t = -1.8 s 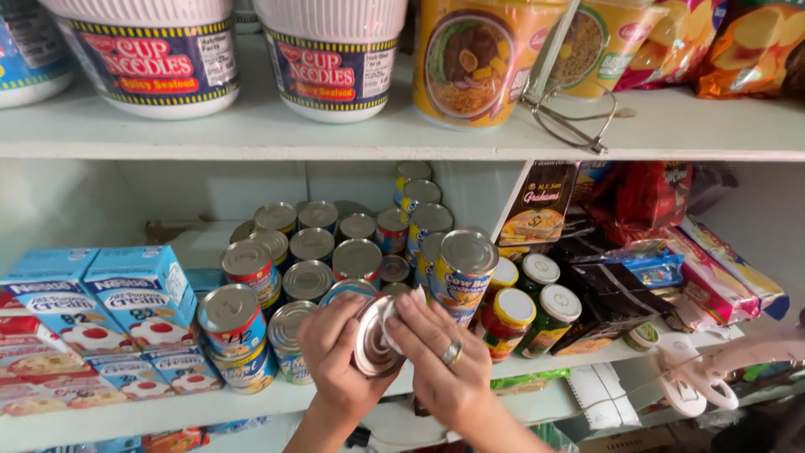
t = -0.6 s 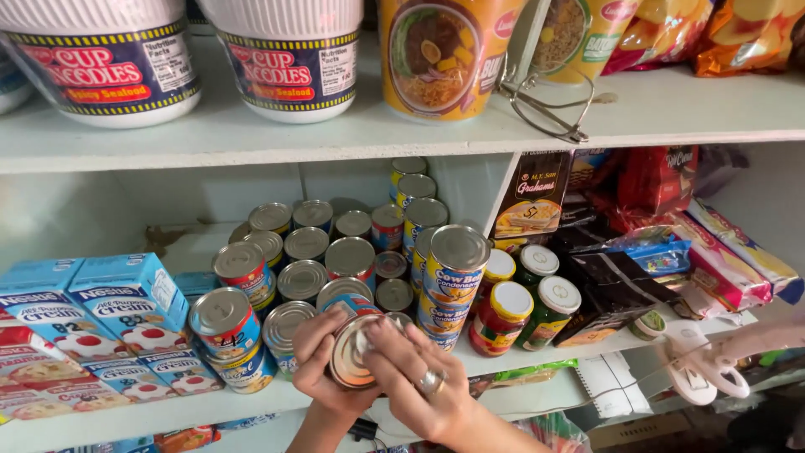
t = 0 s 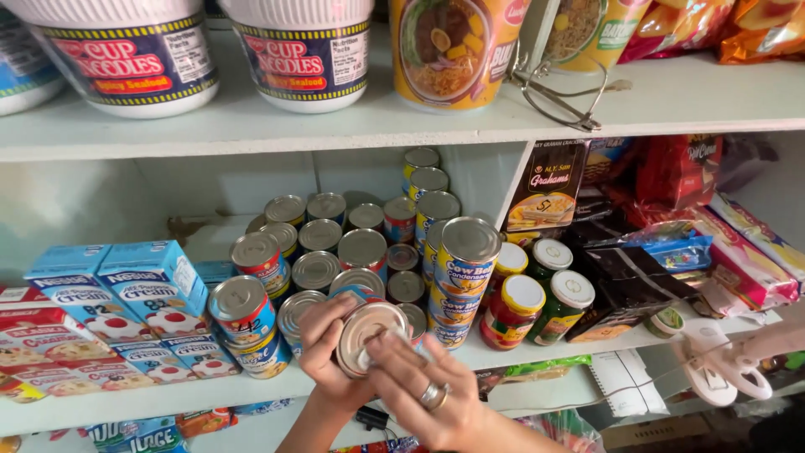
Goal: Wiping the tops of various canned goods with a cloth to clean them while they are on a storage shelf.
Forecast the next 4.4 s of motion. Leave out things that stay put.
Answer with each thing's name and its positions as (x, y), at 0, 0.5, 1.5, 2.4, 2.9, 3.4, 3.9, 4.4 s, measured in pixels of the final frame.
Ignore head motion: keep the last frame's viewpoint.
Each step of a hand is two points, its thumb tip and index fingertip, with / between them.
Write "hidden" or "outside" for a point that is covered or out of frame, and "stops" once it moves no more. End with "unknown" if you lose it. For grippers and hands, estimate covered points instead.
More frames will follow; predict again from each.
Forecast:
white wiping cloth: (375, 351) (386, 364) (405, 386) (495, 398) (488, 402) (479, 404) (479, 404) (470, 406)
red and blue can: (370, 337) (378, 349) (384, 334) (271, 212) (269, 227) stops
left hand: (374, 344)/(338, 329) (412, 343)/(374, 310) (414, 355)/(392, 327) (290, 211)/(264, 202) (273, 236)/(263, 219) (279, 236)/(269, 226) (300, 251)/(253, 226) (273, 274)/(255, 192)
right hand: (388, 395)/(370, 368) (396, 349)/(375, 331) (408, 379)/(397, 388) (506, 398)/(495, 373) (498, 402)/(486, 380) (488, 401)/(477, 381) (487, 404)/(476, 383) (478, 406)/(466, 384)

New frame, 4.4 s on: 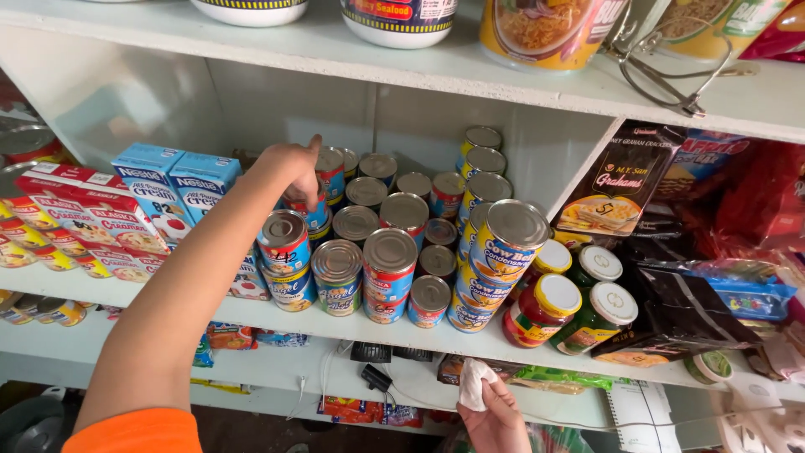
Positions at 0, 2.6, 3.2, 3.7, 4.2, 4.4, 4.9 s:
white wiping cloth: (474, 383) (509, 405) (495, 316) (448, 275) (419, 321) (448, 295) (440, 318)
red and blue can: (447, 194) (397, 161) (439, 312) (429, 295) (437, 297) (439, 310) (432, 321)
left hand: (317, 211)/(316, 131) (395, 179)/(388, 151) (461, 331)/(448, 273) (446, 308)/(433, 263) (447, 309)/(439, 266) (457, 324)/(447, 274) (461, 345)/(450, 278)
right hand: (482, 384)/(475, 362) (518, 408)/(513, 396) (526, 348)/(492, 318) (439, 320)/(418, 290) (424, 332)/(418, 318) (447, 318)/(433, 295) (454, 313)/(443, 293)

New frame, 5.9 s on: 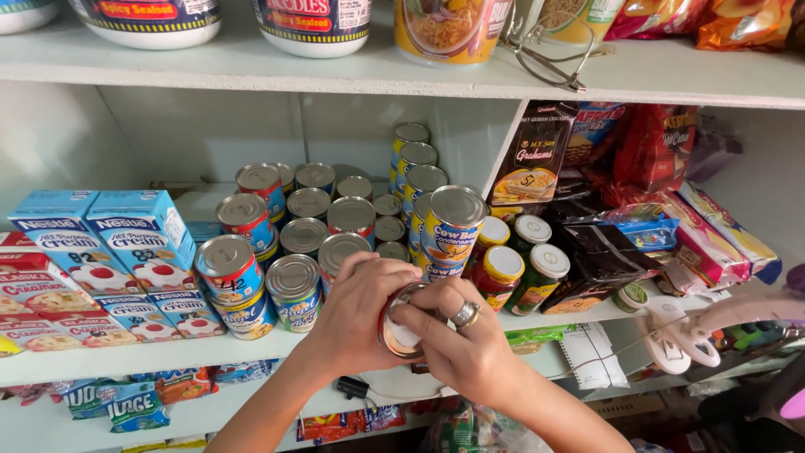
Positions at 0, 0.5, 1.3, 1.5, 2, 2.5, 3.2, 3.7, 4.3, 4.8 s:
white wiping cloth: (404, 332) (416, 309) (396, 337) (398, 324) (406, 350) (428, 306) (421, 299) (490, 283) (405, 316) (405, 324)
red and blue can: (402, 322) (401, 321) (392, 331) (390, 347) (392, 337) (387, 321) (397, 351) (403, 332) (393, 346) (396, 341)
left hand: (435, 339)/(415, 279) (434, 355)/(415, 278) (405, 370)/(408, 301) (403, 386)/(405, 320) (388, 375)/(409, 313) (393, 361)/(401, 291) (402, 404)/(399, 328) (424, 374)/(410, 292) (423, 362)/(401, 299) (418, 346)/(400, 302)
right hand: (420, 323)/(399, 311) (435, 306)/(412, 288) (410, 329)/(391, 316) (400, 354)/(391, 341) (412, 380)/(398, 364) (424, 348)/(422, 323) (431, 316)/(417, 316) (497, 286)/(491, 277) (416, 358)/(396, 345) (416, 355)/(395, 342)

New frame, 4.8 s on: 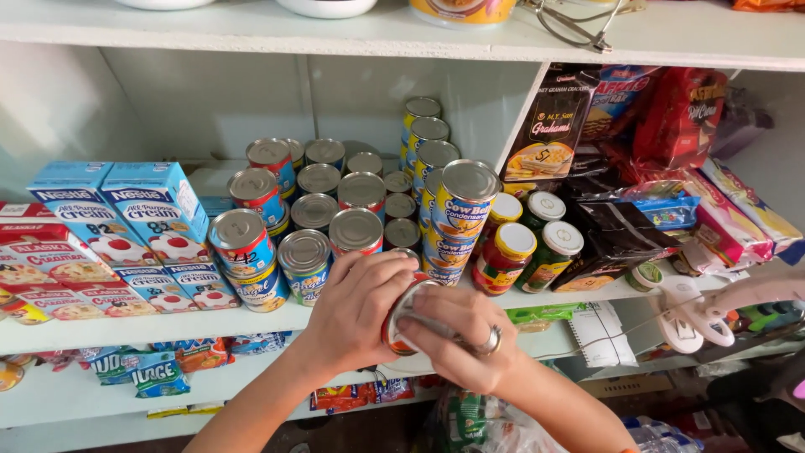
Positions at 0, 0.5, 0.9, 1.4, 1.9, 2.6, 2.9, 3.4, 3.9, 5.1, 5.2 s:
white wiping cloth: (414, 300) (413, 308) (416, 302) (414, 291) (426, 324) (486, 323) (407, 296) (416, 295) (413, 284) (470, 271) (468, 269)
red and blue can: (405, 317) (411, 308) (396, 312) (398, 301) (390, 282) (389, 289) (393, 290) (394, 284) (388, 294) (389, 281) (390, 282)
left hand: (428, 322)/(410, 278) (427, 322)/(410, 280) (416, 314)/(398, 280) (414, 305)/(395, 275) (398, 278)/(396, 274) (414, 309)/(384, 258) (424, 309)/(393, 255) (415, 298)/(379, 261) (416, 310)/(388, 260) (396, 275)/(379, 253) (398, 272)/(380, 253)
right hand: (426, 331)/(404, 318) (436, 329)/(408, 320) (447, 316)/(421, 305) (449, 298)/(426, 292) (431, 308)/(418, 313) (475, 309)/(474, 320) (428, 317)/(407, 293) (429, 326)/(415, 291) (419, 312)/(399, 286) (489, 275)/(474, 265) (487, 266)/(470, 259)

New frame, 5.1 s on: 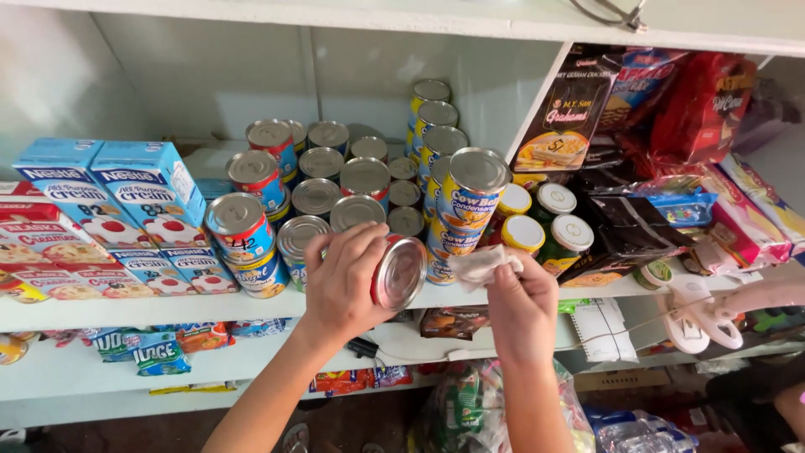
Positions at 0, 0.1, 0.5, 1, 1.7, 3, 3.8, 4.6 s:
white wiping cloth: (479, 263) (476, 261) (495, 252) (407, 274) (418, 302) (408, 294) (396, 382) (426, 300)
red and blue can: (395, 272) (396, 272) (402, 275) (397, 283) (401, 278) (407, 292) (391, 367) (398, 324)
left hand: (403, 265)/(385, 242) (405, 263)/(386, 242) (426, 275)/(393, 240) (433, 313)/(392, 245) (428, 313)/(400, 244) (422, 327)/(422, 263) (373, 417)/(423, 354) (419, 346)/(398, 291)
right hand: (499, 268)/(483, 257) (497, 258)/(478, 250) (514, 265)/(504, 246) (441, 336)/(422, 280) (427, 307)/(421, 300) (403, 305)/(409, 300) (408, 411)/(415, 406) (425, 304)/(437, 312)

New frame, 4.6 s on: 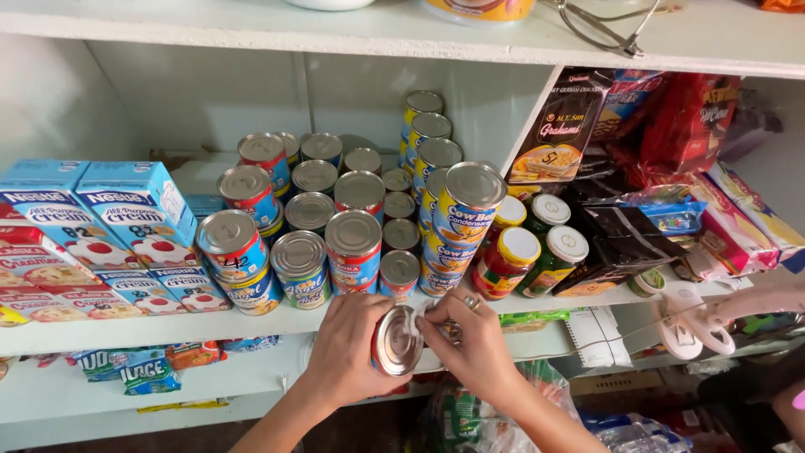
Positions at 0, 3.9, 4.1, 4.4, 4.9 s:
white wiping cloth: (423, 315) hidden (522, 358) (491, 309) (469, 246)
red and blue can: (395, 338) (296, 84) (320, 97) (384, 209) (418, 245)
left hand: (416, 361)/(394, 306) (318, 103)/(282, 56) (339, 129)/(300, 68) (416, 232)/(371, 186) (445, 265)/(411, 229)

